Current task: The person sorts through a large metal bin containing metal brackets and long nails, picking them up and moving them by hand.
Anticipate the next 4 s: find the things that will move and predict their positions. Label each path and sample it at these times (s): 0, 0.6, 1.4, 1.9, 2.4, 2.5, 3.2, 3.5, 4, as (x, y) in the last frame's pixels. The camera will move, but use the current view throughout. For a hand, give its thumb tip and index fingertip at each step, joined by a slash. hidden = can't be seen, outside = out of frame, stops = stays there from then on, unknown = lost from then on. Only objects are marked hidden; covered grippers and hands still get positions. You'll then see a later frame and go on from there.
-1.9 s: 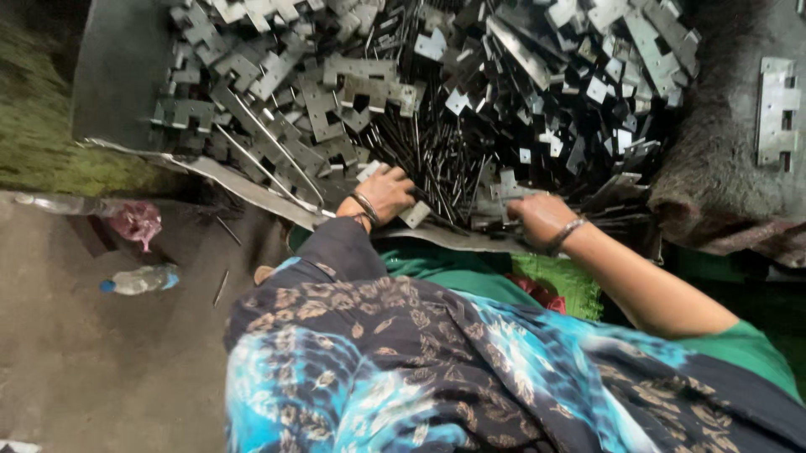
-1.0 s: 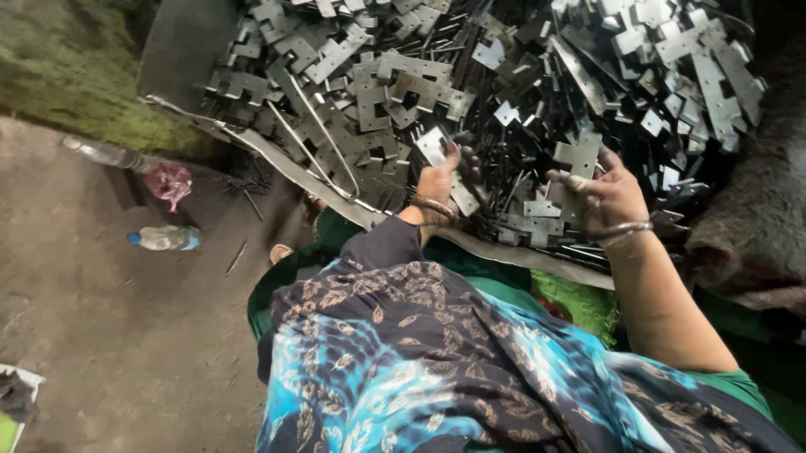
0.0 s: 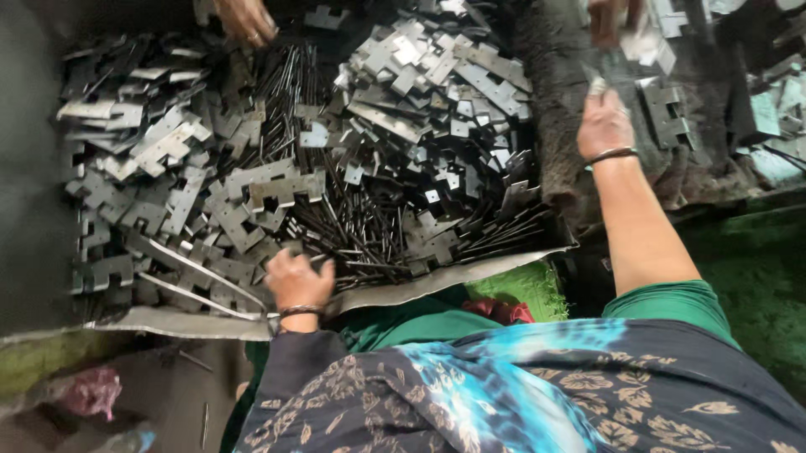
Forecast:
notched steel hinge leaf: (597, 101) (537, 139) (537, 139) (537, 139) (537, 139) (537, 139) hidden hidden hidden
notched steel hinge leaf: hidden (296, 238) (347, 283) (395, 198) (610, 101) (608, 100) hidden hidden hidden
notched steel hinge leaf: hidden (410, 241) (378, 263) (403, 192) (618, 100) (615, 98) hidden hidden hidden
left hand: (329, 265)/(305, 264) (329, 247)/(322, 236) (353, 250)/(369, 240) (355, 254)/(340, 232) (278, 262)/(266, 241) (268, 259)/(263, 244) (264, 258)/(237, 238) (255, 259)/(248, 249) (269, 279)/(238, 274)
right hand: (596, 107)/(603, 72) (434, 256)/(423, 239) (416, 241)/(388, 243) (431, 204)/(420, 186) (569, 118)/(572, 91) (488, 148)/(478, 142) (398, 150)/(394, 125) (411, 147)/(408, 140) (424, 213)/(406, 182)

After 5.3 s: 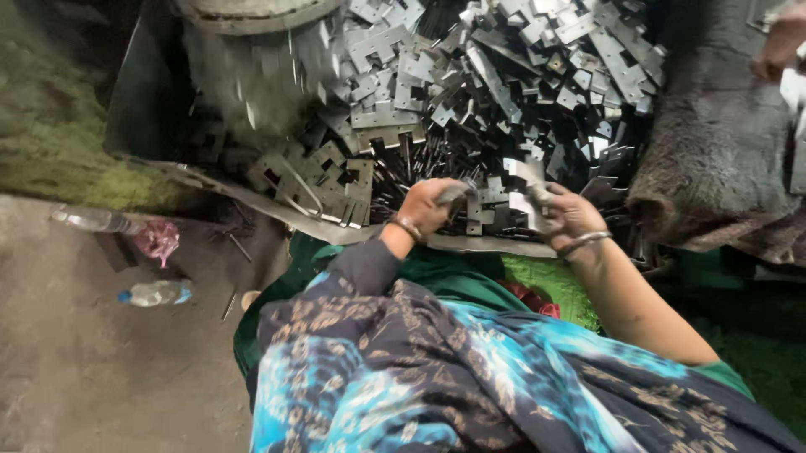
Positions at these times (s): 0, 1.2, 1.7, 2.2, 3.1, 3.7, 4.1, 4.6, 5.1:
notched steel hinge leaf: (456, 193) (622, 142) (720, 139) (720, 139) hidden hidden hidden hidden hidden
notched steel hinge leaf: (529, 193) (631, 139) (732, 142) (732, 142) hidden hidden hidden hidden hidden
notched steel hinge leaf: hidden (340, 198) (417, 197) (351, 162) (413, 207) (692, 119) (692, 136) stops
notched steel hinge leaf: hidden hidden (504, 200) (490, 215) (451, 193) (701, 116) (698, 133) stops
notched steel hinge leaf: hidden hidden hidden hidden hidden hidden (416, 191) (324, 140) (418, 191)
left hand: (452, 200)/(458, 192) (380, 201)/(352, 179) (419, 204)/(416, 195) (379, 169)/(389, 166) (417, 184)/(437, 180) (393, 216)/(408, 193) (390, 193)/(402, 184) (358, 160)/(353, 143) (422, 194)/(429, 189)
right hand: (542, 193)/(535, 182) (629, 156)/(637, 134) (549, 188)/(537, 174) (507, 217)/(498, 210) (488, 221)/(484, 197) (696, 134)/(707, 117) (631, 134)/(631, 123) (513, 125)/(526, 93) (521, 145)/(527, 138)

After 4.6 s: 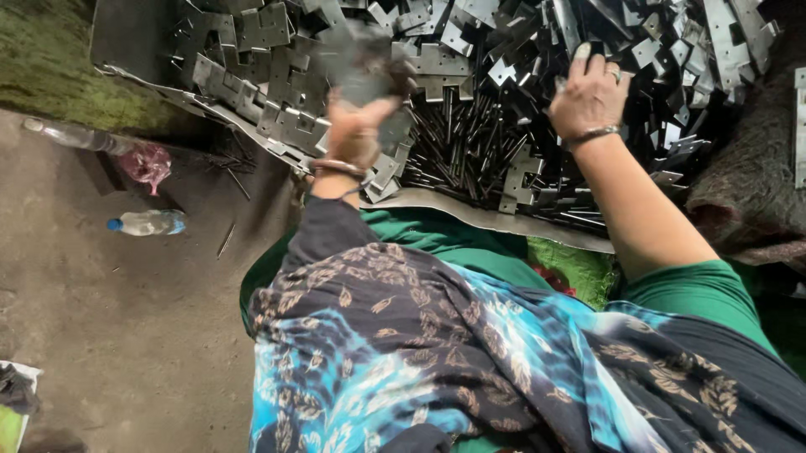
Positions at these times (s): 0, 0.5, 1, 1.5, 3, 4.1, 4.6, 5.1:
notched steel hinge leaf: (365, 73) (453, 145) (441, 153) (487, 139) (801, 127) hidden hidden hidden
notched steel hinge leaf: hidden (579, 69) (533, 133) (501, 135) outside hidden hidden hidden
notched steel hinge leaf: hidden hidden hidden hidden (452, 116) (457, 164) (616, 111) outside
notched steel hinge leaf: hidden hidden hidden hidden (526, 162) (535, 134) (633, 113) outside
left hand: (393, 102)/(390, 81) (453, 148)/(461, 143) (446, 136)/(457, 128) (485, 161)/(482, 137) (459, 128)/(461, 105) (461, 154)/(482, 130) (430, 184)/(440, 149) (333, 167)/(337, 148)
right hand: (566, 81)/(589, 44) (573, 106)/(580, 98) (538, 162)/(535, 143) (522, 175)/(516, 140) (541, 166)/(545, 148) (527, 163)/(523, 129) (654, 135)/(653, 116) outside

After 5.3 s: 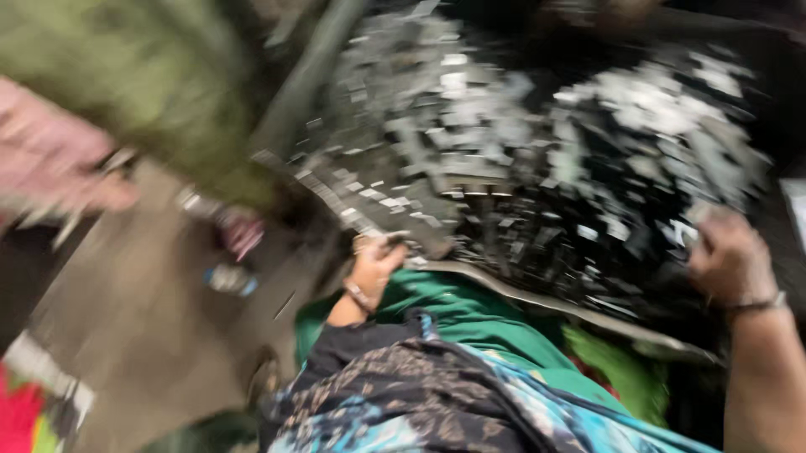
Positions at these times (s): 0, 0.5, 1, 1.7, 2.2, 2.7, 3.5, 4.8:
left hand: (402, 251)/(404, 241) (284, 247)/(287, 256) (268, 300)/(258, 318) (401, 224)/(369, 238) (478, 232)/(447, 233) (581, 189)/(552, 185) (567, 149)/(565, 131) (446, 240)/(454, 230)
right hand: (698, 240)/(700, 229) (533, 254)/(513, 230) (569, 299)/(558, 276) (596, 262)/(598, 249) (606, 269)/(611, 248) (627, 259)/(638, 235) (623, 265)/(627, 240) (612, 257)/(616, 240)

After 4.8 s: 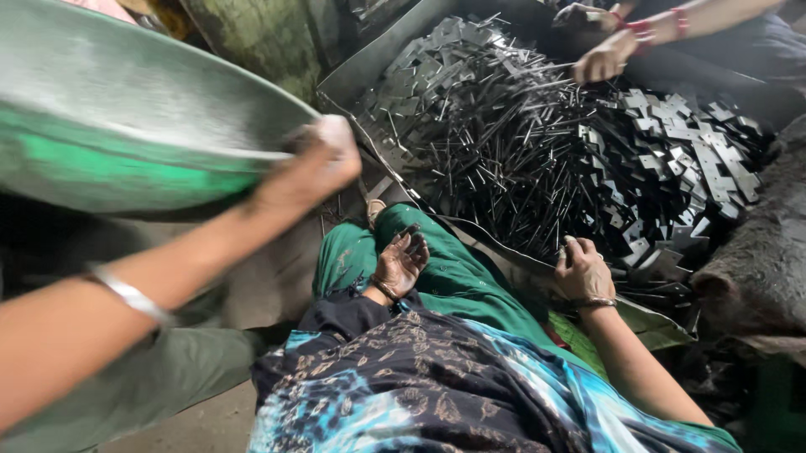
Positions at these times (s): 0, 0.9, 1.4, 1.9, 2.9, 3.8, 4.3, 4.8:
notched steel hinge leaf: hidden hidden hidden hidden (408, 240) (403, 253) (388, 263) (372, 272)
left hand: (406, 231)/(415, 222) (347, 196)/(348, 189) (390, 231)/(390, 222) (475, 213)/(472, 205) (379, 206)/(351, 168) (402, 225)/(412, 213) (356, 228)/(346, 221) (322, 259)/(312, 259)
right hand: (562, 253)/(566, 237) (536, 255)/(537, 240) (535, 261)/(535, 245) (468, 194)/(477, 181) (563, 372)/(560, 348) (577, 251)/(581, 232) (567, 223)/(575, 229) (525, 206)/(524, 190)

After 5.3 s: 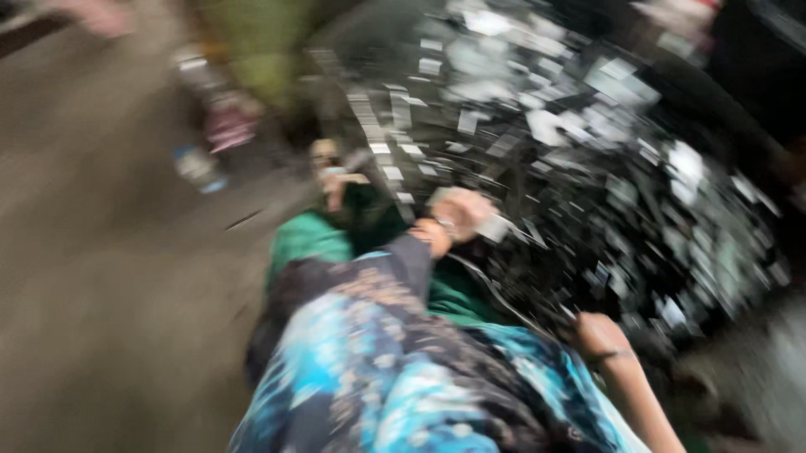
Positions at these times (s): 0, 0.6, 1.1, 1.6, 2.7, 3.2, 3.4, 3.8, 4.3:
notched steel hinge leaf: (476, 218) (586, 260) (614, 326) (643, 357) outside hidden hidden hidden hidden
notched steel hinge leaf: hidden (671, 381) (614, 345) (658, 366) outside hidden hidden hidden hidden
notched steel hinge leaf: hidden hidden hidden hidden (561, 189) (645, 244) (639, 235) (622, 231) (578, 278)
notched steel hinge leaf: hidden hidden hidden hidden hidden hidden hidden (655, 398) (629, 409)
left hand: (497, 211)/(495, 205) (612, 256)/(621, 255) (656, 340)/(630, 323) (659, 333)/(646, 338) (551, 207)/(563, 184) (632, 239)/(645, 243) (635, 222)/(641, 219) (607, 261)/(679, 235) (586, 283)/(592, 282)
right hand: (568, 337)/(575, 334) (658, 402)/(688, 388) (596, 354)/(625, 338) (661, 386)/(668, 362) outside (670, 390)/(686, 387) (682, 397)/(697, 391) (650, 389)/(661, 390) (624, 420)/(638, 405)

